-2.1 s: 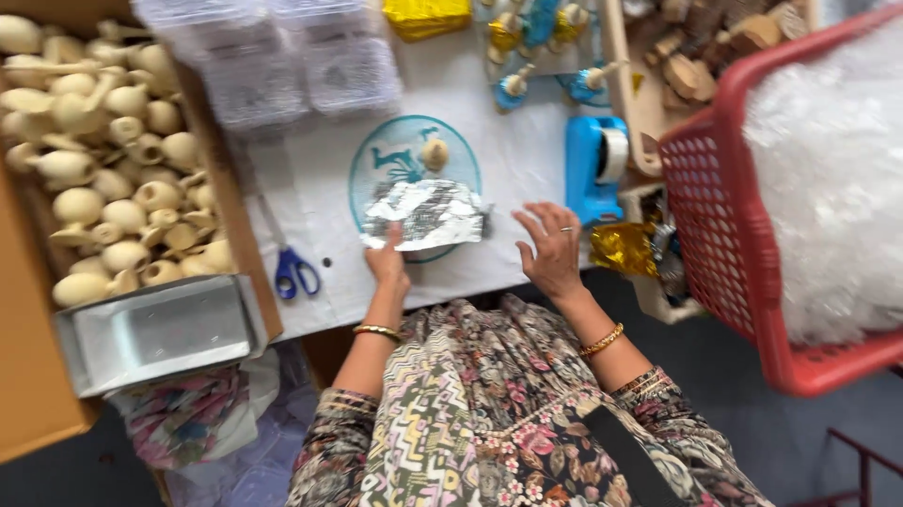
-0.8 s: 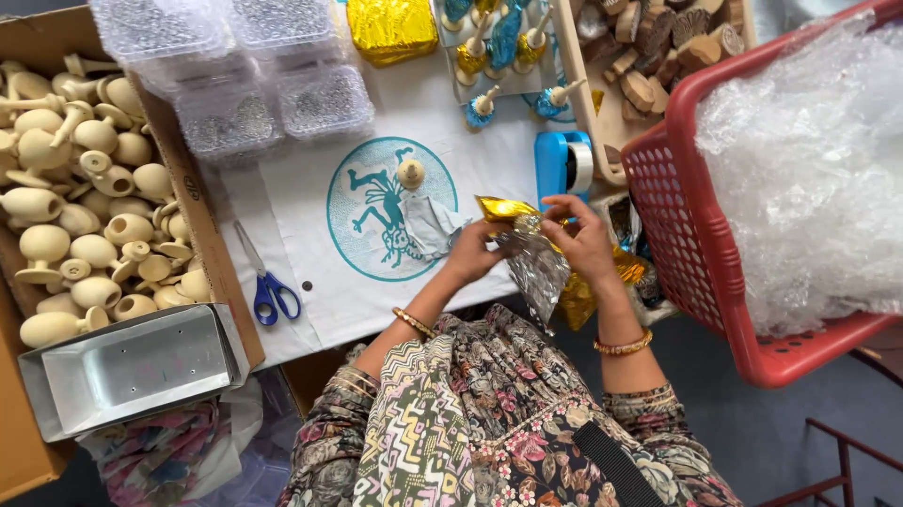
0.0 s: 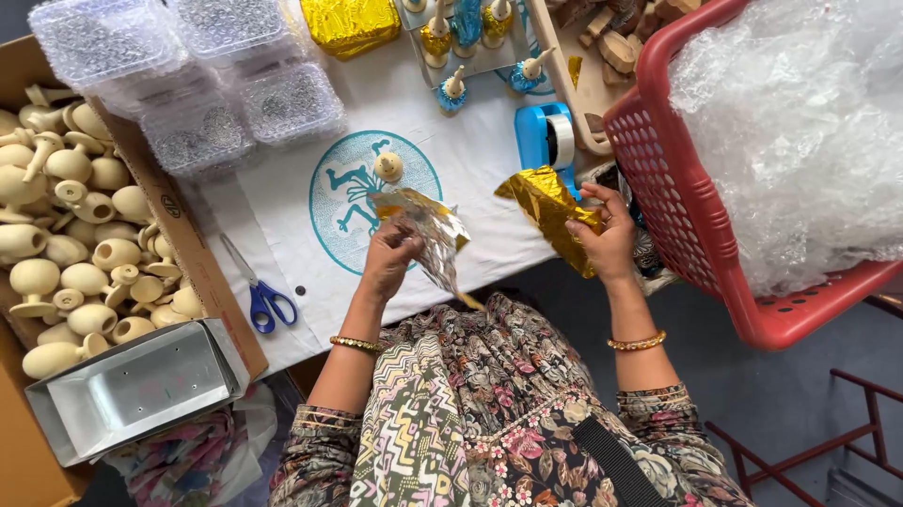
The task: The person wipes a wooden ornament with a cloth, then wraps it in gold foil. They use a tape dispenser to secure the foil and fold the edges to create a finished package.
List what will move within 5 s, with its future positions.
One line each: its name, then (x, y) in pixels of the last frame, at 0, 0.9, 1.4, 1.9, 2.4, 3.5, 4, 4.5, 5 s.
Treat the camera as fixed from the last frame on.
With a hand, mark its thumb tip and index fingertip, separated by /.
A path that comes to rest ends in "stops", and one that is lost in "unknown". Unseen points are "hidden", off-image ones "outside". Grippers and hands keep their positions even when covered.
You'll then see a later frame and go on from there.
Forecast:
gold and silver foil sheet: (427, 232) (440, 244) (474, 239) (470, 243) (462, 235) (391, 229) (386, 226) (369, 233) (359, 232)
crumpled gold foil scrap: (552, 211) (469, 245) (641, 194) (627, 187) (622, 179) (606, 198) stops
wooden ornament: (388, 166) (388, 166) (388, 166) (388, 166) (388, 166) (388, 166) (400, 161) (372, 231) (365, 239)
left hand: (419, 241)/(419, 229) (444, 260)/(444, 248) (453, 253)/(450, 227) (450, 257)/(449, 236) (434, 246)/(435, 229) (366, 250)/(343, 225) (359, 253)/(344, 247) (362, 258)/(353, 256) (372, 261)/(359, 255)
right hand: (567, 222)/(580, 189) (462, 265)/(455, 224) (648, 234)/(643, 220) (581, 190)/(619, 174) (587, 200)/(621, 185) (396, 284)/(387, 265) (392, 177)/(390, 143) (370, 254)/(367, 224) (377, 264)/(373, 229)

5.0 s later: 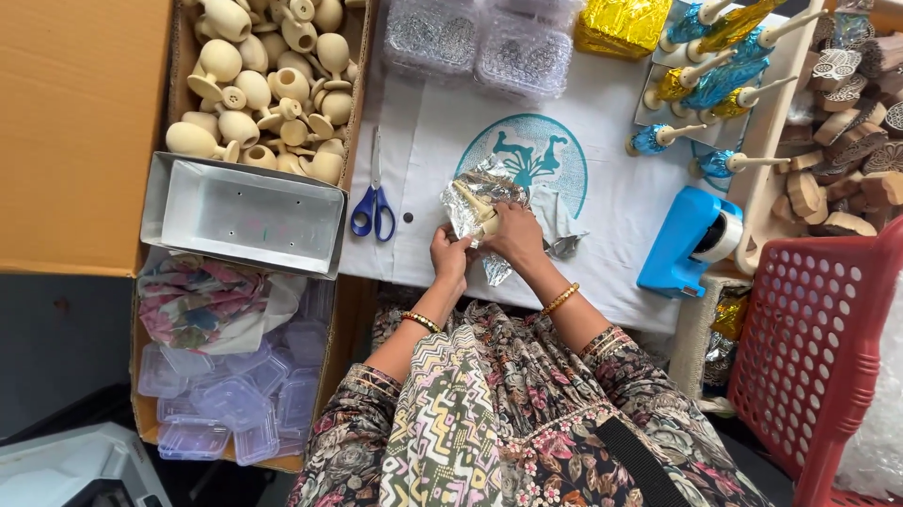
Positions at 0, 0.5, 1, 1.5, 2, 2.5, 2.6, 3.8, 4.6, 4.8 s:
gold and silver foil sheet: (480, 204) (479, 206) (484, 210) (489, 215) (494, 218) (487, 222) stops
left hand: (471, 235)/(461, 222) (470, 233)/(456, 218) (474, 236)/(453, 217) (486, 240)/(504, 227) (490, 244)/(515, 235) (497, 242)/(513, 225) (497, 243)/(512, 227) (504, 247)/(512, 226) (507, 247)/(513, 226) (507, 249)/(515, 214)
right hand: (482, 242)/(497, 210) (487, 243)/(484, 205) (493, 244)/(488, 211) (507, 245)/(498, 215) (519, 237)/(527, 224) (519, 220)/(516, 219) (516, 216)/(515, 217) (518, 220)/(512, 220) (516, 224)/(517, 225) (518, 225)/(516, 227)

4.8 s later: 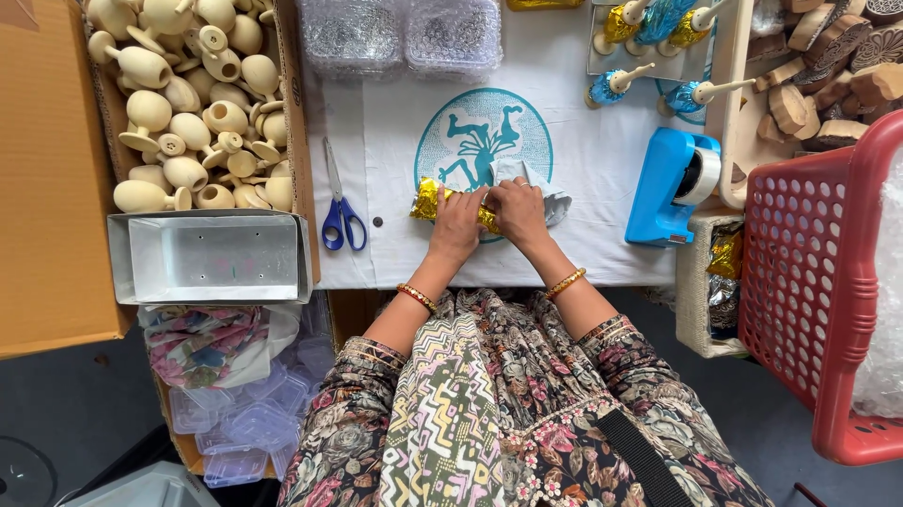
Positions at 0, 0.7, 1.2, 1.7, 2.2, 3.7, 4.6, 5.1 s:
strip of clear tape: hidden hidden hidden hidden hidden (683, 218) (678, 254) (510, 205)
left hand: (485, 228)/(485, 191) (481, 229)/(483, 207) (481, 228)/(483, 210) (484, 232)/(485, 207) (481, 234)/(482, 208) (480, 207)/(472, 181) stops
right hand: (491, 202)/(491, 204) (494, 218)/(489, 210) (488, 227)/(488, 211) (501, 217)/(502, 206) (488, 222)/(486, 211) (689, 226)/(683, 229) (658, 255)/(681, 248) (515, 211)/(511, 205)

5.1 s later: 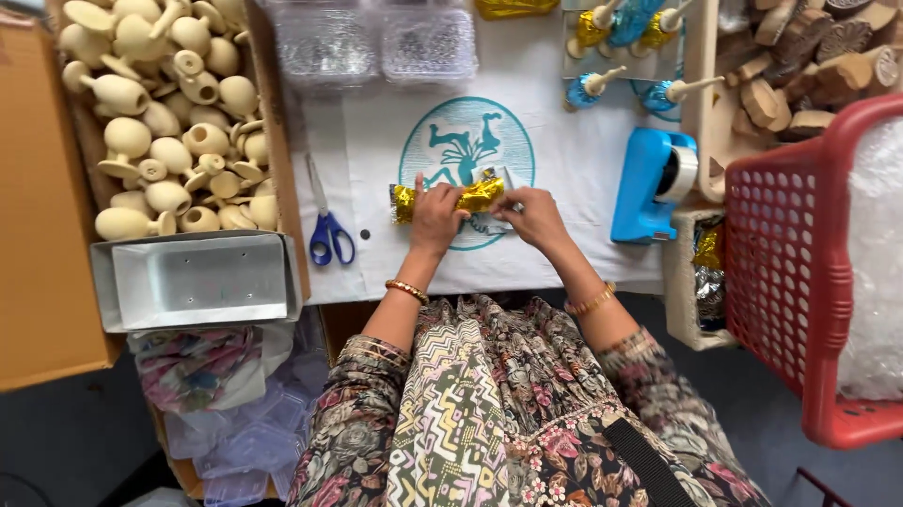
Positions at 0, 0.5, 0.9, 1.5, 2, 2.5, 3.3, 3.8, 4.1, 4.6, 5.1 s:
gold and silver foil sheet: (449, 199) (443, 200) (444, 202) (445, 203) (451, 202) (450, 202) (469, 196) (507, 181) (538, 148) (518, 185) (532, 187)
strip of clear tape: (494, 208) (465, 187) (465, 183) (464, 183) (469, 190) hidden hidden hidden hidden hidden hidden
left hand: (469, 213)/(463, 188) (468, 212)/(463, 193) (472, 213)/(466, 193) (473, 215)/(466, 194) (469, 218)/(472, 184) (471, 219)/(469, 192) (484, 205)/(482, 172) (534, 196)/(519, 137) (503, 173)/(485, 138) (543, 186)/(545, 159) (516, 200)/(538, 93)
right hand: (499, 214)/(495, 208) (477, 193)/(468, 190) (474, 188)/(468, 176) (469, 190)/(463, 178) (474, 189)/(475, 183) (497, 214)/(485, 173) (486, 212)/(485, 165) (508, 206)/(528, 173) (535, 196)/(560, 168) (518, 226)/(530, 188) (527, 239)/(527, 196)

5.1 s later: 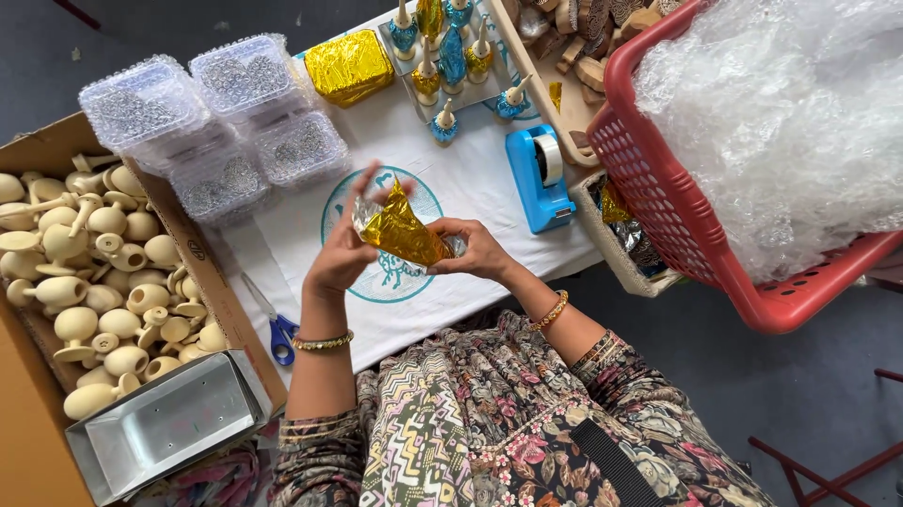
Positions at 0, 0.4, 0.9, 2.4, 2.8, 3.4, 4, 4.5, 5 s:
gold and silver foil sheet: (402, 231) (411, 252) (403, 245) (448, 246) (456, 254) (451, 239) (423, 247) (433, 251) (431, 247)
wooden ornament: hidden hidden hidden (408, 285) (352, 289) (353, 280) (378, 303) (374, 306) (391, 290)
left hand: (365, 249)/(358, 160) (374, 231)/(382, 189) (361, 228)/(381, 193) (407, 305)/(400, 296) (332, 311)/(328, 307) (368, 300)/(359, 293) (370, 299)/(367, 298) (372, 304)/(367, 304) (391, 291)/(384, 290)
right hand: (431, 274)/(420, 238) (439, 287)/(422, 255) (438, 282)/(423, 252) (452, 266)/(442, 229) (454, 266)/(449, 228) (459, 269)/(454, 227) (436, 265)/(428, 234) (437, 258)/(430, 227) (428, 263)/(425, 228)

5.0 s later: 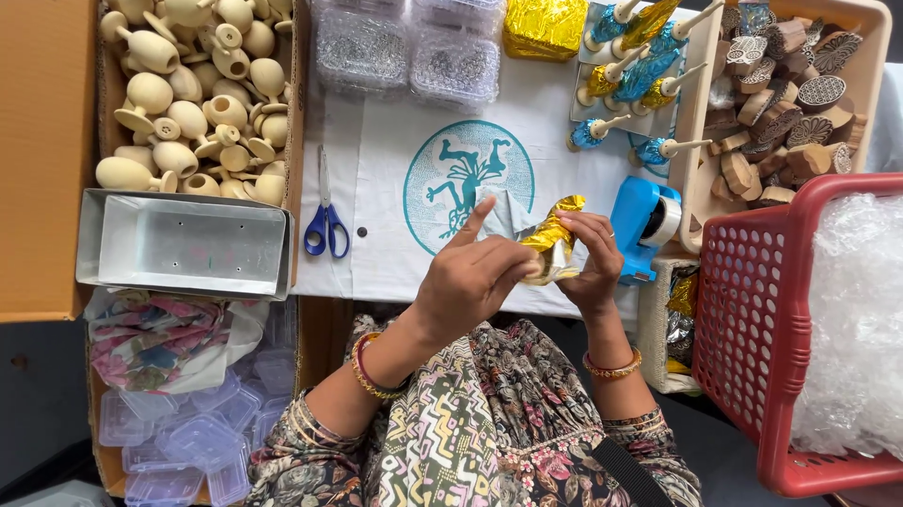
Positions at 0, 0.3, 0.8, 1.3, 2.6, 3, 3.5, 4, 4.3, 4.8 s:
gold and silver foil sheet: (552, 239) (556, 241) (555, 246) (553, 229) (467, 192) (465, 194) (474, 194) stops
wooden ornament: (538, 266) (555, 282) (559, 283) hidden hidden hidden hidden hidden hidden hidden
left hand: (537, 267)/(531, 262) (552, 288)/(552, 285) (542, 295)/(556, 291) (542, 249)/(549, 250) (453, 200)/(438, 181) (454, 197)/(437, 181) (445, 201)/(431, 191) (447, 201)/(435, 198) (439, 197)/(430, 188) (440, 202)/(430, 204)
right hand: (536, 251)/(561, 220) (546, 258)/(571, 224) (549, 250)/(574, 221) (538, 240)/(560, 207) (494, 215)/(497, 187) (487, 215)/(489, 185) (471, 218)/(470, 189) stops

